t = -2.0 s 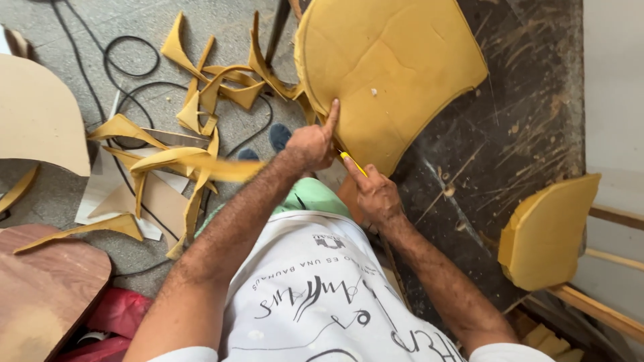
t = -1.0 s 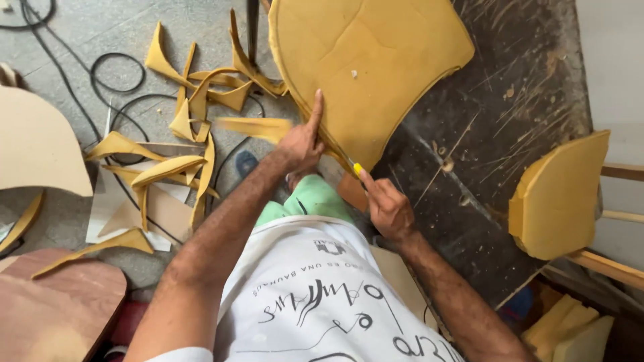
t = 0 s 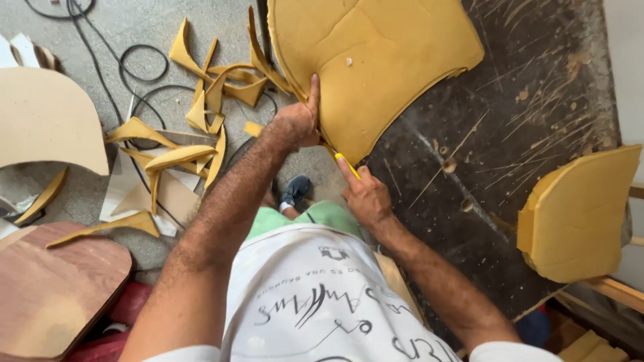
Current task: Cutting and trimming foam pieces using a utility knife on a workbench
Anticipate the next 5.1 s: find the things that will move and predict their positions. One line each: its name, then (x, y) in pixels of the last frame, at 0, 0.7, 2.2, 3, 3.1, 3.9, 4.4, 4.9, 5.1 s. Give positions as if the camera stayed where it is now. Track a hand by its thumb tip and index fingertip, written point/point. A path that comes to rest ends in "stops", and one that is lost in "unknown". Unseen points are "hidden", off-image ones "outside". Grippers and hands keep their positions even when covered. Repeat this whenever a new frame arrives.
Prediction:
yellow utility knife: (345, 163) (348, 167) (389, 216) (411, 215) (401, 209) (357, 142) (348, 44) (322, 22) (317, 7)
yellow foam seat pad with white speck: (364, 58) (361, 60) (364, 58) (350, 41) (353, 32) (404, 34) stops
curved foam offcut strip: (254, 129) hidden (292, 113) stops
left hand: (316, 135)/(313, 75) (320, 148)/(317, 101) (331, 70)/(293, 72) (246, 28)/(218, 27) (249, 37)/(238, 49) (324, 71)/(322, 78) (315, 52)/(313, 52) (326, 32)/outside (320, 33)/outside
right hand: (352, 186)/(340, 161) (357, 190)/(349, 169) (390, 234)/(397, 213) (404, 233)/(422, 214) (395, 228)/(411, 208) (352, 160)/(369, 138) (348, 63)/(355, 48) (321, 48)/(326, 14) (322, 38)/outside

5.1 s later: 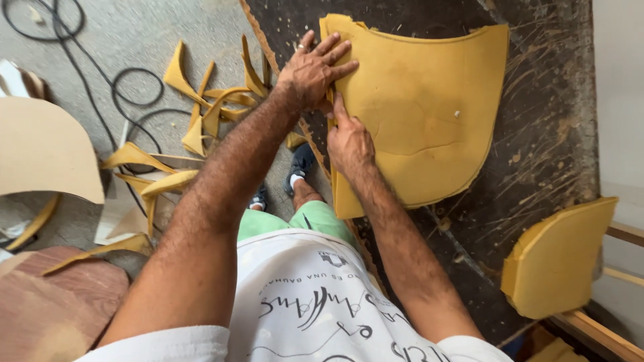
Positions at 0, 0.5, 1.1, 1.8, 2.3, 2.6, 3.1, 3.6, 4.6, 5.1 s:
yellow utility knife: (332, 101) (333, 115) (342, 172) (333, 112) (340, 177) (343, 147) (332, 113) (376, 170) (326, 105) (325, 102)
left hand: (333, 120)/(361, 64) (329, 121)/(358, 65) (330, 119)/(358, 63) (326, 122)/(356, 66) (327, 120)/(357, 64) (327, 122)/(357, 64) (325, 120)/(356, 64) (325, 117)/(354, 60) (269, 99)/(275, 108) (263, 157)/(268, 166)
right hand: (337, 130)/(340, 92) (336, 140)/(336, 103) (344, 194)/(346, 160) (333, 132)/(336, 95) (343, 193)/(343, 159) (341, 162)/(346, 126) (335, 133)/(336, 96) (367, 183)/(380, 152) (320, 104)/(330, 74) (321, 102)/(333, 74)

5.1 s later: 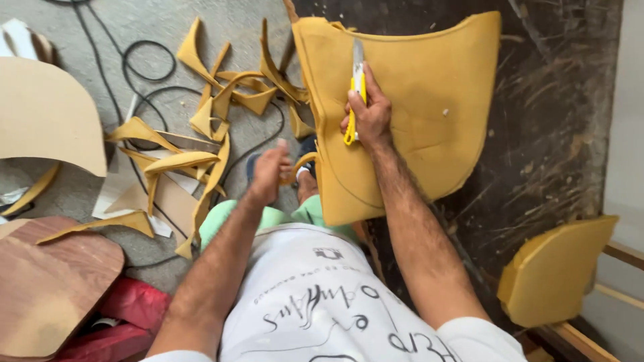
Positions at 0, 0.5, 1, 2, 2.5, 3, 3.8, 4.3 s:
yellow utility knife: (356, 96) (354, 137) (335, 170) (324, 176) (326, 184) (323, 185) (337, 197) (326, 193)
left hand: (285, 146)/(288, 155) (325, 151)/(318, 145) (320, 153)/(321, 157) (317, 158)/(318, 158) (320, 166)/(322, 165) (320, 164)/(321, 163) (328, 176)/(325, 179) (328, 177)/(324, 181)
right hand: (353, 95)/(367, 68) (353, 153)/(367, 113) (343, 189)/(335, 161) (330, 190)/(326, 171) (331, 200)/(327, 180) (334, 203)/(328, 188) (345, 217)/(337, 192) (336, 212)/(328, 194)

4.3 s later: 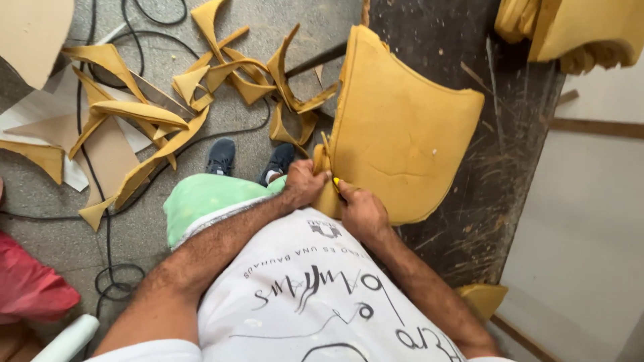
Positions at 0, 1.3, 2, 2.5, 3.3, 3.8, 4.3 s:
yellow utility knife: (337, 183) (350, 172) (349, 132) (353, 172) (345, 132) (374, 190) (351, 177)
yellow foam seat pad with white speck: (399, 133) (403, 119) (404, 98) (408, 105) (418, 96) stops
long pointed foam offcut: hidden (333, 134) (333, 85) (330, 89) (324, 95) (312, 95) (310, 93)
left hand: (334, 172)/(325, 175) (339, 138)/(329, 142) (339, 106)/(330, 104) (335, 104)/(325, 104) (337, 108)/(324, 104) (320, 106)/(309, 102) (321, 106)/(309, 105)
right hand: (342, 202)/(337, 185) (355, 192)/(353, 170) (351, 151)/(353, 128) (354, 197)/(356, 174) (345, 159)/(347, 134) (374, 214)/(375, 192) (357, 201)/(353, 176)

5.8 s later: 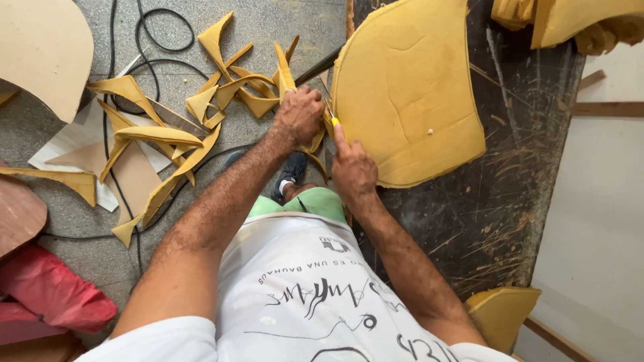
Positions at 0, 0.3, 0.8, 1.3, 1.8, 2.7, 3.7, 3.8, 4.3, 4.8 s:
yellow utility knife: (335, 123) (357, 184) (326, 115) (357, 188) (349, 166) (353, 208) (369, 311) (388, 313) outside (459, 325)
yellow foam seat pad with white speck: (408, 96) (408, 96) (408, 96) (408, 96) (408, 96) (415, 103) outside stops
yellow foam seat pad with creases: (501, 317) (501, 317) (501, 317) (501, 317) (501, 317) (501, 317) (501, 317) (501, 317) outside (528, 345)
long pointed foam offcut: (289, 85) (285, 80) (277, 85) (283, 116) (263, 141) (271, 153) hidden hidden hidden hidden
left hand: (318, 115)/(317, 114) (312, 110)/(311, 111) (313, 111)/(310, 113) (319, 138)/(316, 140) (316, 153)/(315, 154) (339, 145)/(327, 139) (531, 159)/(527, 153) (476, 189)/(472, 189) (386, 248)/(378, 239) (404, 253)/(403, 247)
right hand: (340, 154)/(337, 127) (361, 207)/(357, 184) (331, 151)/(328, 119) (363, 213)/(358, 187) (360, 190)/(353, 168) (360, 231)/(357, 210) (362, 320)/(373, 309) (376, 316)/(374, 317) (454, 350)/(451, 361) (447, 315)/(453, 327)

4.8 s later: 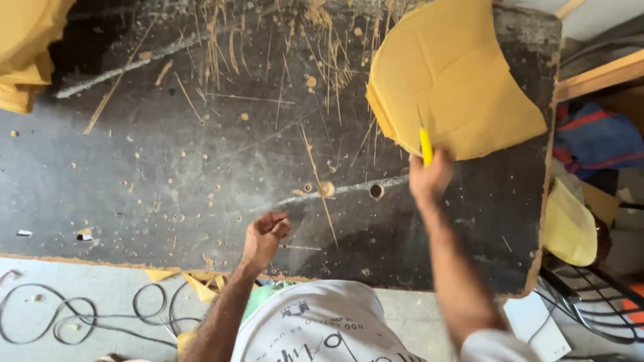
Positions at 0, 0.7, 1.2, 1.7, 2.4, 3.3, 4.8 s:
yellow utility knife: (426, 144) (309, 226) (270, 230) (271, 228) (298, 250) (346, 187) (325, 220)
yellow foam seat pad with creases: (448, 82) (317, 147) (314, 149) (314, 149) (314, 149) (308, 151) (208, 119)
left hand: (286, 221)/(285, 216) (261, 210)/(253, 205) (253, 216)/(258, 217) (258, 218)/(258, 221) (263, 221)/(261, 222) (161, 302)/(143, 299) (138, 182)/(142, 172)
right hand: (407, 157)/(424, 153) (312, 236)/(317, 221) (289, 242)/(267, 224) (294, 243)/(271, 227) (315, 269)/(299, 253) (342, 204)/(345, 184) (322, 230)/(333, 206)

